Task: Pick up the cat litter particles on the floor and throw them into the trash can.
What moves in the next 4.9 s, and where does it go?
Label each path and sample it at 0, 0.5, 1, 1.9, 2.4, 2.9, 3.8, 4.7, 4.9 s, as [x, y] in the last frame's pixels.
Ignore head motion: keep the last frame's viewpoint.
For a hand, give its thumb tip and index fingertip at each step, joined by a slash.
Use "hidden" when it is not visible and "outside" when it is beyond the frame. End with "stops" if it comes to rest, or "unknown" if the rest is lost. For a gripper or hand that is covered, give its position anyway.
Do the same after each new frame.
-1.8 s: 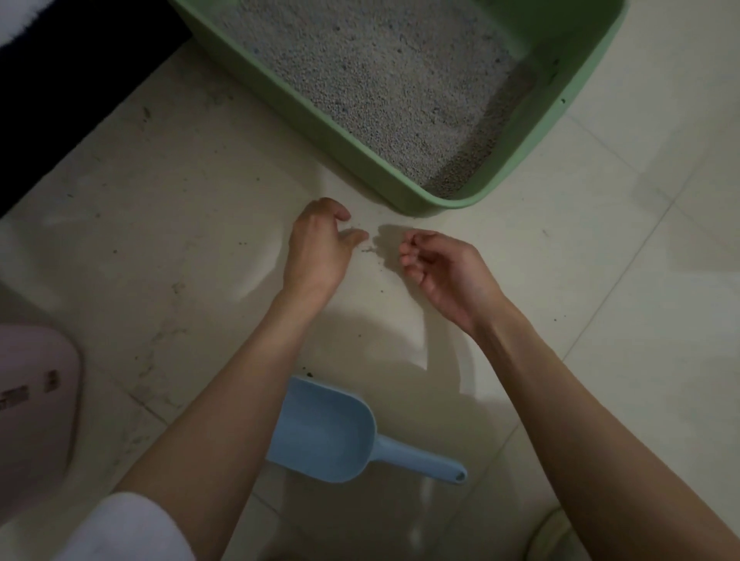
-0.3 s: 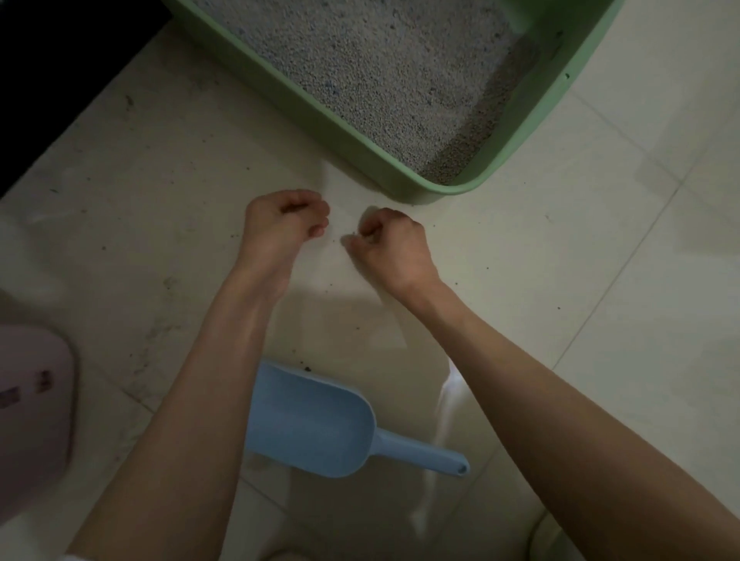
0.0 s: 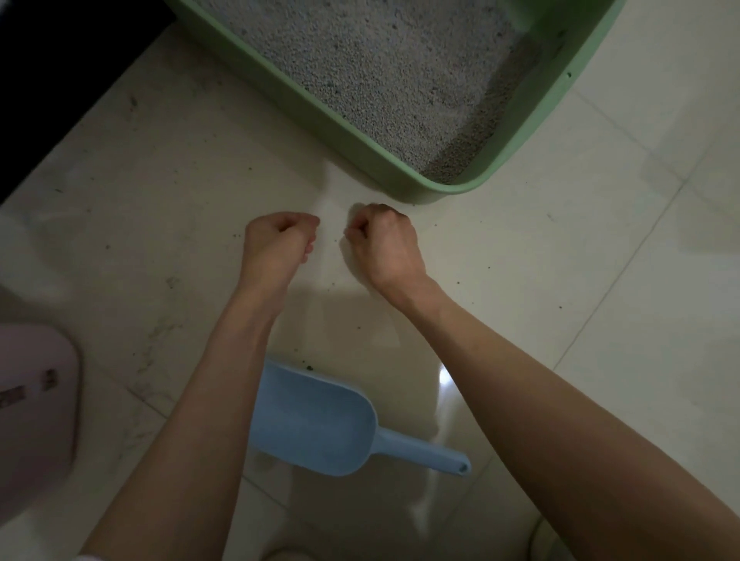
left hand: [310, 224]/[317, 223] [342, 228]/[334, 232] [337, 252]/[343, 245] [336, 265]/[338, 260] [347, 243]/[338, 242] [313, 258]/[322, 249] [313, 276]/[313, 273] [319, 285]/[318, 284] [331, 289]/[320, 285]
right hand: [352, 227]/[351, 228] [411, 252]/[412, 246] [457, 281]/[458, 277] [412, 278]/[414, 273] [435, 264]/[435, 265] [441, 227]/[435, 224] [422, 221]/[416, 207] [385, 222]/[383, 234] [395, 217]/[397, 217]

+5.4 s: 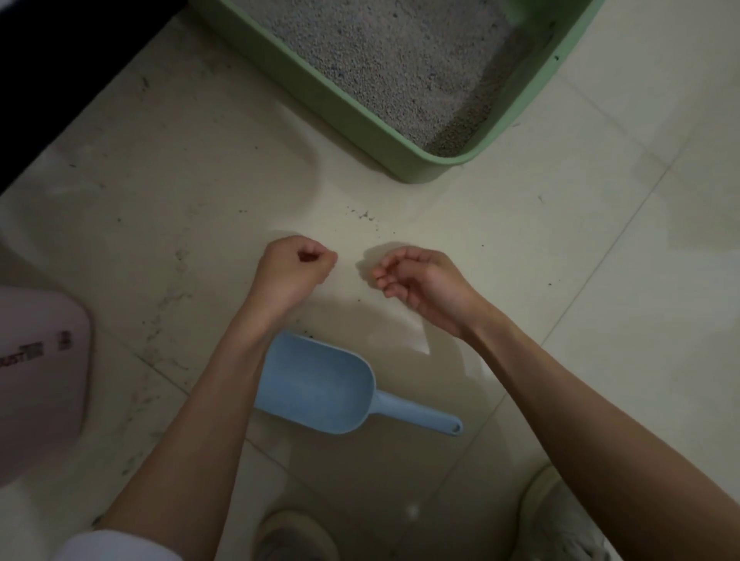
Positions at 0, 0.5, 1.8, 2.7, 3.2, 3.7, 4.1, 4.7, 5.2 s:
left hand: [332, 256]/[333, 261] [302, 242]/[318, 238] [331, 188]/[333, 217] [244, 224]/[246, 230] [276, 226]/[294, 237] [338, 256]/[334, 213] [338, 228]/[351, 175] [321, 246]/[321, 213] [354, 257]/[347, 222]
right hand: [388, 273]/[380, 267] [358, 289]/[361, 292] [451, 248]/[443, 266] [358, 208]/[357, 209] [398, 241]/[401, 264] [389, 281]/[401, 237] [407, 230]/[389, 175] [386, 241]/[375, 224] [390, 272]/[381, 245]

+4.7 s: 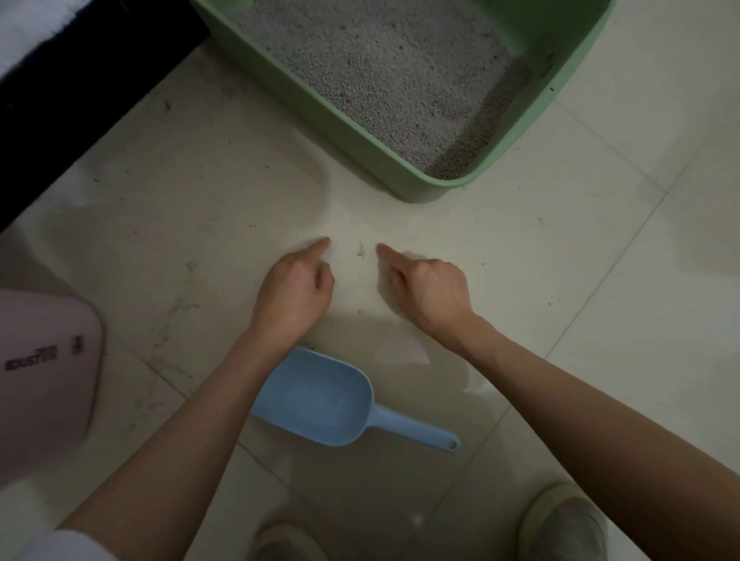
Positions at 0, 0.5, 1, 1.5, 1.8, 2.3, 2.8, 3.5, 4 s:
gray cat litter particles: [361, 250] [361, 250] [361, 250] [361, 250] [375, 257] [399, 269] [422, 282] hidden hidden
left hand: [324, 261]/[325, 229] [356, 272]/[351, 238] [369, 251]/[335, 239] [346, 252]/[342, 242] [313, 251]/[314, 250] [298, 246]/[300, 248] [312, 246]/[319, 260] outside unknown
right hand: [388, 257]/[377, 241] [390, 287]/[382, 261] [426, 264]/[417, 240] [403, 253]/[395, 230] [358, 249]/[358, 246] [367, 248]/[379, 259] [419, 266]/[421, 267] outside unknown

